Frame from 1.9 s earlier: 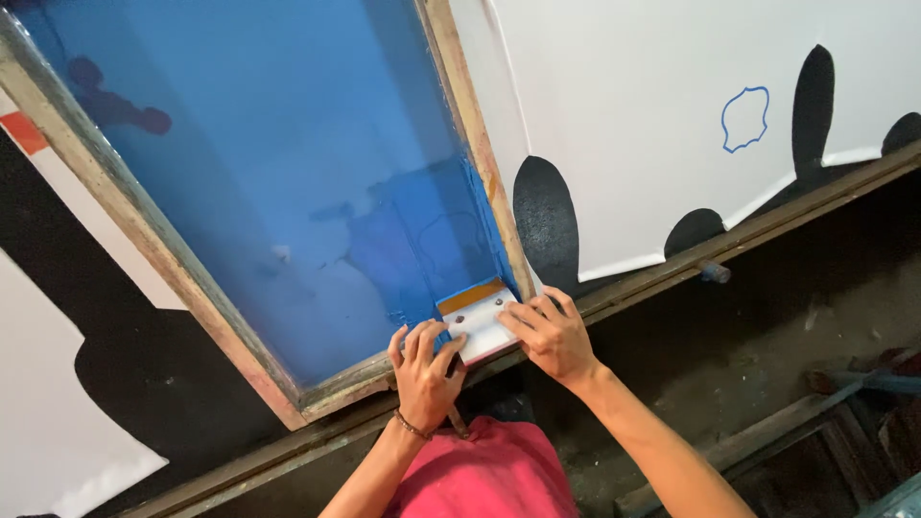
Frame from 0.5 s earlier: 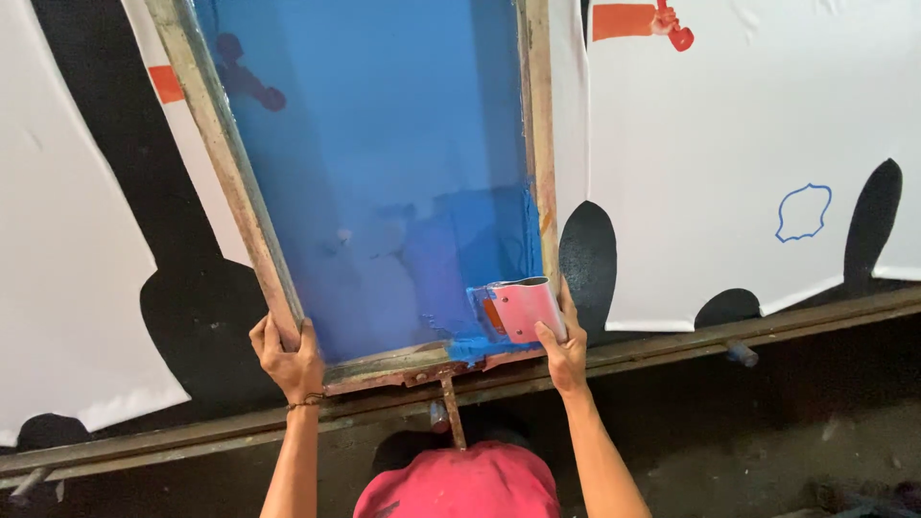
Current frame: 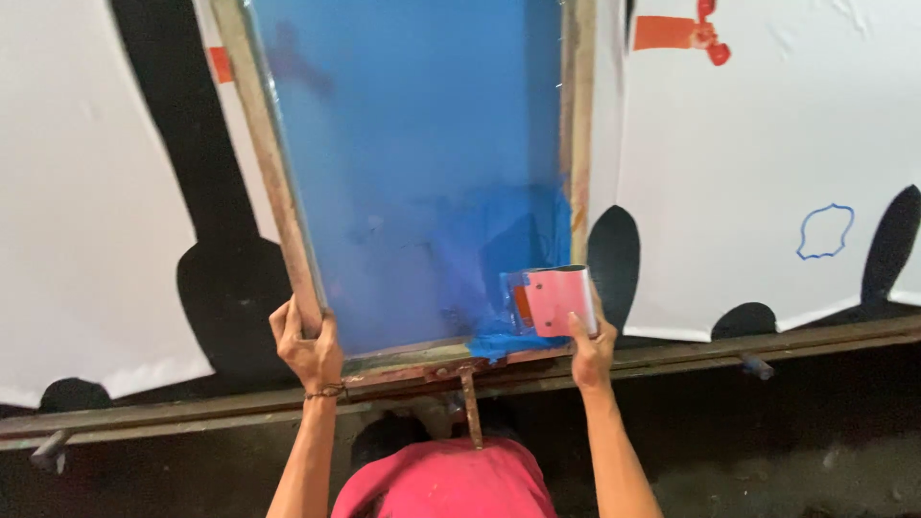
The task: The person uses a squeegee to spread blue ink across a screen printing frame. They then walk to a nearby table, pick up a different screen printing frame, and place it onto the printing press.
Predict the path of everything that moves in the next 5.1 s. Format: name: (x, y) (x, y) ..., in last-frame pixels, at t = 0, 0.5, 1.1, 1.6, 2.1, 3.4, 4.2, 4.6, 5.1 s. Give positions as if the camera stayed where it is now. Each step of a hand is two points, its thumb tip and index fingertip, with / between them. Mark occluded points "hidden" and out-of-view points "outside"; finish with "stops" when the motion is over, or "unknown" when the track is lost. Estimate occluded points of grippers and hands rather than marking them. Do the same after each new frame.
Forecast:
wooden printing frame with blue screen: (417, 137) (380, 133) (358, 143) (329, 149) (349, 160) (350, 173) (357, 173) (344, 174) (344, 174)
metal squeegee with orange blade: (554, 301) (521, 299) (491, 305) (500, 317) (496, 313) (500, 312) (495, 310) (458, 268) (467, 308)
left hand: (328, 315)/(297, 290) (284, 301)/(252, 273) (269, 304)/(240, 277) (257, 325)/(246, 335) (266, 323)/(236, 293) (263, 322)/(232, 292) (262, 319)/(223, 290) (426, 298)/(418, 270) (441, 333)/(451, 321)
right hand: (564, 306)/(562, 301) (530, 310)/(529, 317) (498, 310)/(497, 314) (513, 331)/(528, 296) (506, 325)/(515, 296) (510, 322)/(509, 317) (507, 320)/(504, 310) (474, 282)/(473, 266) (502, 321)/(483, 312)

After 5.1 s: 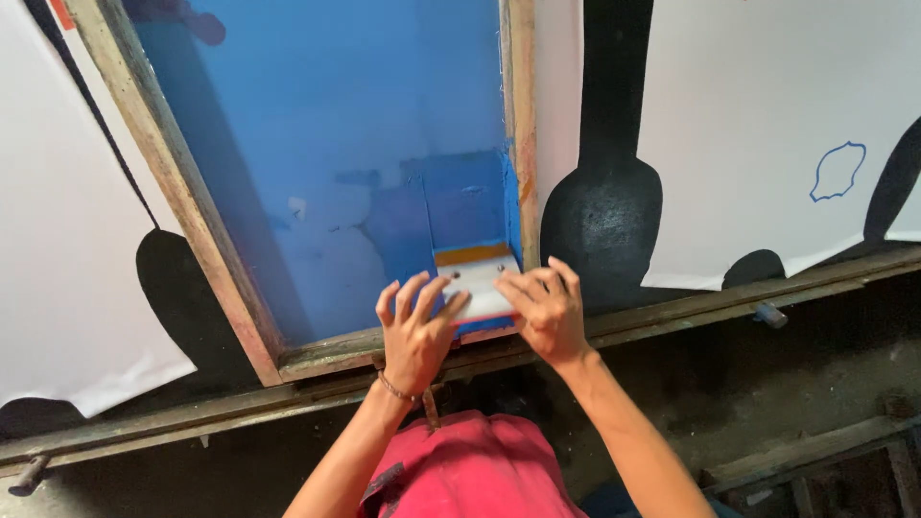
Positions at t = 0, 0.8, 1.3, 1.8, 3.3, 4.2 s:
wooden printing frame with blue screen: (334, 144) (334, 144) (334, 144) (334, 144) (324, 121) (335, 135)
metal squeegee with orange blade: (479, 282) (473, 233) (479, 300) (473, 232) (501, 272) (516, 268)
left hand: (454, 310)/(466, 298) (445, 259)/(457, 248) (463, 329)/(466, 313) (451, 265)/(457, 247) (254, 302)/(219, 283) (238, 309)/(188, 271)
right hand: (516, 292)/(497, 284) (505, 247)/(495, 234) (509, 309)/(500, 297) (502, 246)/(494, 230) (511, 282)/(510, 269) (524, 277)/(527, 272)

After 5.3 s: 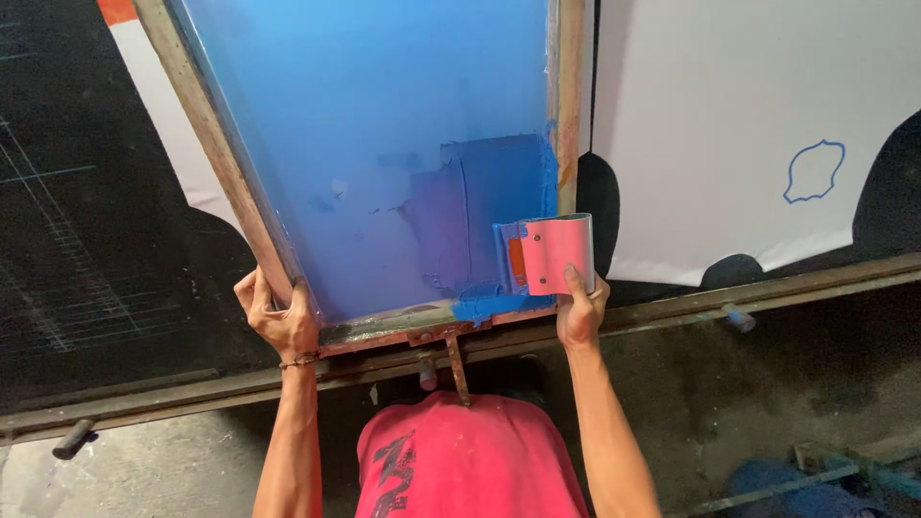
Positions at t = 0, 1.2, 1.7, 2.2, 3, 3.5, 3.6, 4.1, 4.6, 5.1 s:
wooden printing frame with blue screen: (386, 115) (365, 117) (369, 124) (369, 124) (361, 125) stops
metal squeegee with orange blade: (551, 256) (531, 261) (530, 259) (531, 260) (497, 220) (502, 290) (499, 256) (491, 245) (499, 244) (495, 210)
left hand: (301, 283)/(263, 257) (286, 281)/(248, 254) (285, 277)/(249, 252) (284, 280)/(246, 251) (477, 247)/(479, 235) (483, 317)/(487, 294) (486, 278)/(483, 264) (474, 280)/(473, 260) (482, 270)/(481, 257) (472, 236)/(477, 223)
right hand: (564, 265)/(564, 257) (547, 266)/(544, 266) (543, 266)/(541, 262) (547, 272)/(546, 266) (530, 228)/(517, 223) (528, 293)/(521, 285) (525, 261)/(521, 253) (526, 257)/(512, 244) (533, 248)/(521, 241) (536, 220)/(519, 208)

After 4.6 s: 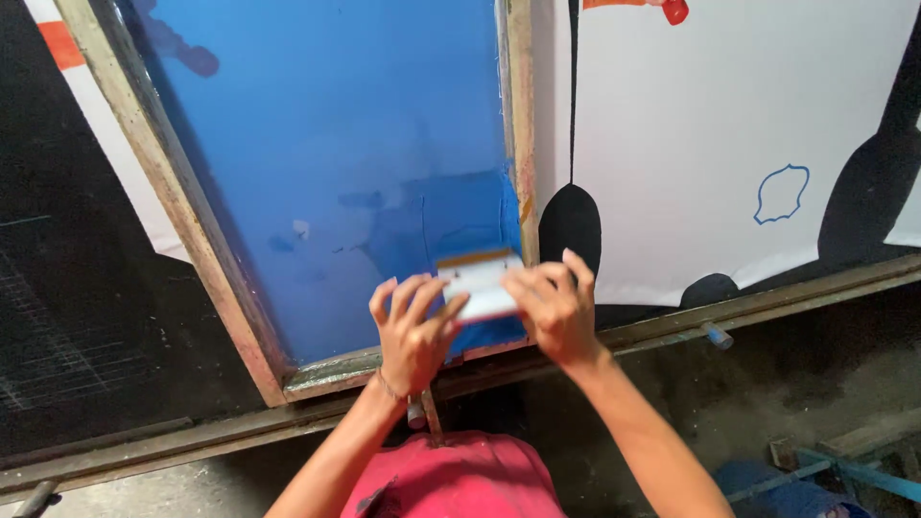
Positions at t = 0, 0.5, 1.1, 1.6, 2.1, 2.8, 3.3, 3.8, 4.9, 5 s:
metal squeegee with orange blade: (482, 285) (477, 249) (489, 343) (486, 373) (487, 362) (492, 342) (475, 367) (501, 312) stops
left hand: (466, 312)/(464, 299) (454, 276)/(459, 263) (472, 370)/(476, 357) (467, 399)/(474, 388) (468, 382)/(469, 362) (470, 358)/(470, 341) (458, 386)/(455, 370) (282, 355)/(240, 333) (264, 356)/(217, 332) (255, 367)/(206, 336)
right hand: (517, 288)/(504, 281) (518, 257)/(501, 246) (528, 360)/(508, 340) (521, 386)/(503, 373) (510, 366)/(510, 357) (508, 350)/(511, 336) (497, 371)/(495, 360) (513, 328)/(522, 319) (502, 321)/(513, 292) (506, 317)/(511, 305)

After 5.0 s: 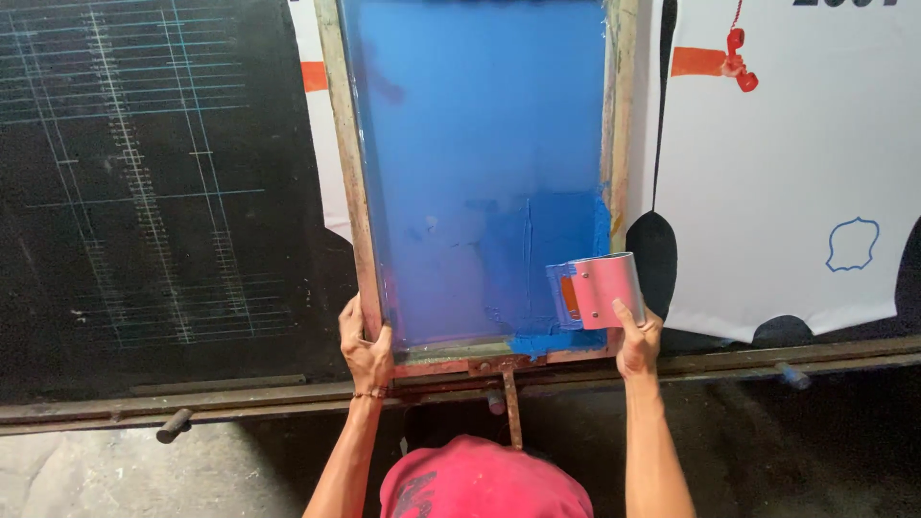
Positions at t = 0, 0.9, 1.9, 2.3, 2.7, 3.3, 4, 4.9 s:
wooden printing frame with blue screen: (478, 167) (484, 195) (283, 244) (308, 218) (332, 212) (322, 211) (342, 228) (331, 218)
metal squeegee with orange blade: (602, 292) (607, 378) (497, 371) (507, 362) (495, 357) (471, 352) (483, 354) (478, 358)
left hand: (389, 322)/(362, 288) (353, 348)/(331, 318) (240, 418)/(231, 426) (250, 382)/(241, 382) (261, 372)/(254, 367) (254, 353)/(249, 345) (269, 366)/(256, 351) (269, 376)/(260, 386)
right hand: (606, 299)/(611, 289) (624, 391)/(615, 383) (511, 380)/(521, 334) (520, 373)/(538, 332) (506, 367)/(512, 335) (480, 361)/(496, 325) (488, 368)/(506, 340) (491, 368)/(500, 343)

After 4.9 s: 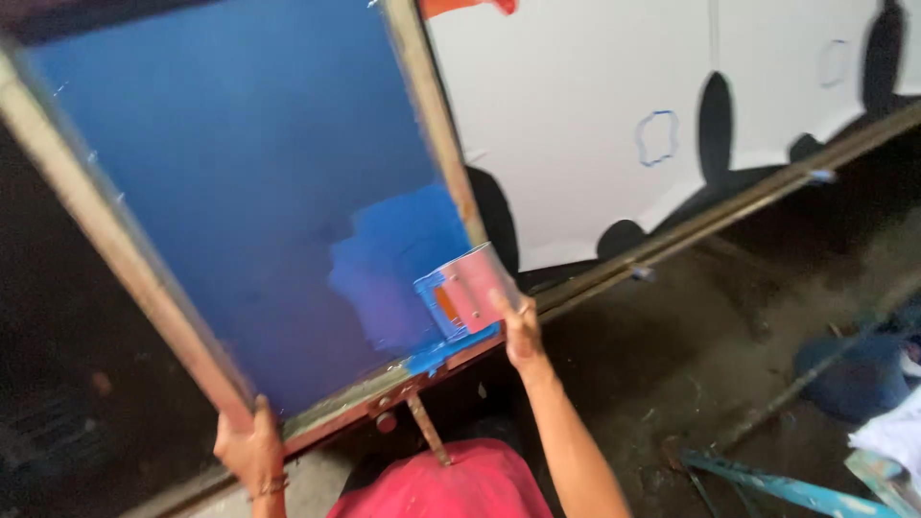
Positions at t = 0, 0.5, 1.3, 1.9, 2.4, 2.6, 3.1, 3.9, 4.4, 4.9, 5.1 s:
wooden printing frame with blue screen: (266, 201) (255, 200) (262, 200) (264, 198) (280, 201) stops
metal squeegee with orange blade: (473, 289) (481, 295) (478, 295) (481, 294) (487, 288) (489, 283) (463, 316) (464, 311) (468, 315) (453, 354) (454, 349)
left hand: (258, 398)/(252, 413) (261, 397)/(257, 409) (261, 398)/(253, 402) (263, 396)/(260, 406) (260, 397)/(255, 397) (261, 397)/(256, 395) (262, 403)/(209, 399) (261, 402)/(188, 404) (262, 401)/(188, 403) stops
right hand: (491, 291)/(487, 268) (496, 297)/(487, 278) (495, 298)/(488, 274) (494, 299)/(492, 292) (503, 294)/(500, 284) (507, 290)/(503, 278) (475, 327)/(478, 314) (474, 322)/(477, 311) (477, 329)/(476, 311) (471, 369)/(468, 350) (473, 367)/(469, 349)

